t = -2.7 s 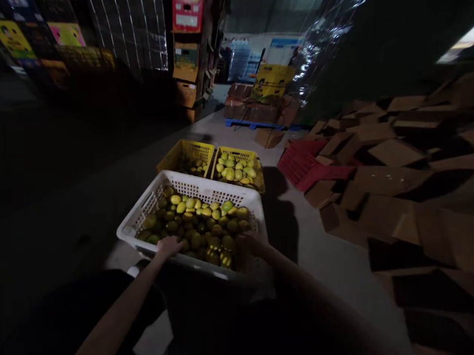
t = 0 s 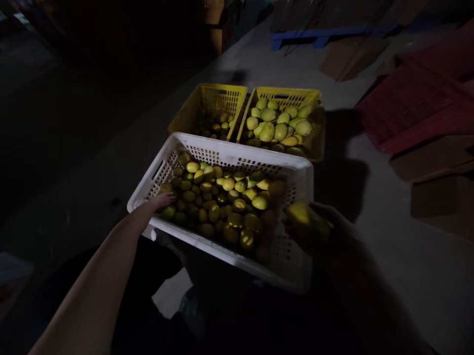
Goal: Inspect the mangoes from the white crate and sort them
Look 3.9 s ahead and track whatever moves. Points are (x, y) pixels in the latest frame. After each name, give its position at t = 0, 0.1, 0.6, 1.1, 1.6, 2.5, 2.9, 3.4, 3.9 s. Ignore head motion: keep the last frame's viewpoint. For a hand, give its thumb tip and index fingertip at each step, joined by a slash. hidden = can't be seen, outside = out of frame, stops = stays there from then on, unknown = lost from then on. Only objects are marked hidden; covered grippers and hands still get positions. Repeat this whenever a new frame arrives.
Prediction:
yellow oval mango: (307, 221) (307, 220) (300, 237) (291, 260) (282, 248) (266, 229) (274, 227) (269, 223) (268, 228)
round green mango: hidden hidden hidden (214, 219) (233, 209) (221, 211) (222, 203) (220, 200) (213, 194)
left hand: (171, 206)/(174, 203) (172, 207)/(175, 204) (180, 187)/(177, 184) (209, 194)/(227, 201) (226, 190)/(242, 191) (216, 195)/(231, 184) (213, 188)/(228, 179) (212, 188)/(223, 180) (208, 190)/(219, 177)

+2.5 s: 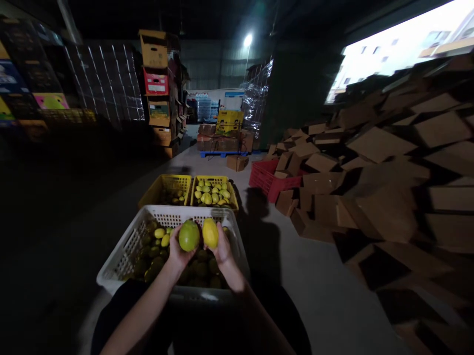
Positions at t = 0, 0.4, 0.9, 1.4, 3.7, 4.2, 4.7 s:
yellow oval mango: (210, 234) (212, 231) (213, 234) (213, 237) (185, 225) stops
round green mango: (189, 236) (188, 231) (187, 231) (183, 228) (207, 222) (210, 225) (211, 228)
left hand: (185, 225)/(191, 219) (183, 222)/(190, 217) (182, 224)/(187, 218) (180, 225)/(185, 218) (182, 217)/(186, 211) (174, 218)/(181, 214) (179, 216)/(186, 216)

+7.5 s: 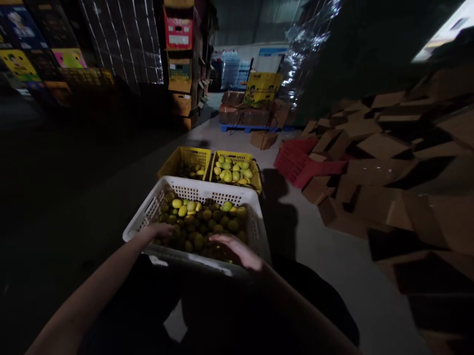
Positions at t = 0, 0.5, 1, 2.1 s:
right hand: (215, 238)/(211, 241) (255, 226)/(254, 226) (268, 227)/(267, 226) (271, 214)/(269, 218)

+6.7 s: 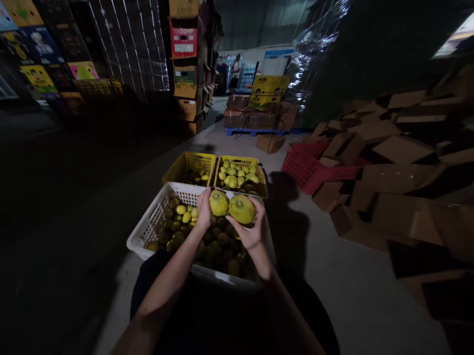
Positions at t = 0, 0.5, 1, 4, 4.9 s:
large yellow-green mango: (242, 209) (244, 210) (245, 211) hidden (249, 217)
left hand: (210, 186)/(220, 193) (204, 183)/(213, 190) (205, 187)/(217, 191) (206, 188)/(216, 190) (203, 195)/(214, 191)

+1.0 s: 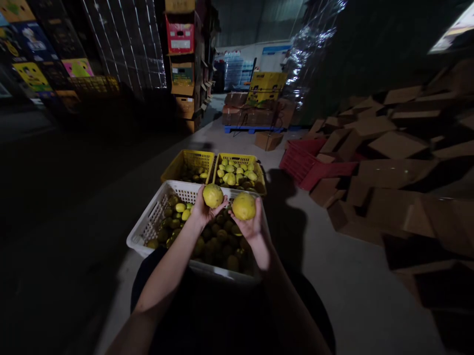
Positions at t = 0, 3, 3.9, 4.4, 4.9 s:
left hand: (204, 184)/(216, 188) (205, 185)/(215, 187) (202, 192)/(213, 188) (206, 195)/(213, 186) (205, 196)/(214, 187)

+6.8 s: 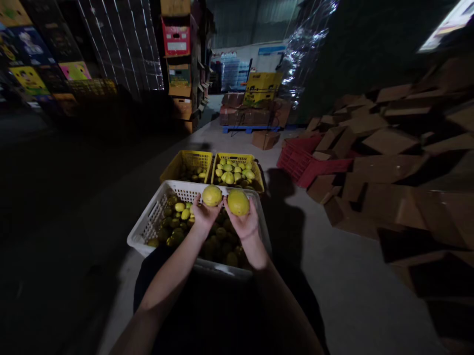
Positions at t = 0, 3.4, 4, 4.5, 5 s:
large yellow-green mango: (238, 202) (253, 176) stops
green oval mango: hidden hidden hidden (231, 217) (240, 216)
right hand: (249, 196)/(242, 192) (239, 232)/(241, 224) (240, 248)/(236, 242) (221, 220)/(223, 213) (236, 220)/(237, 210)

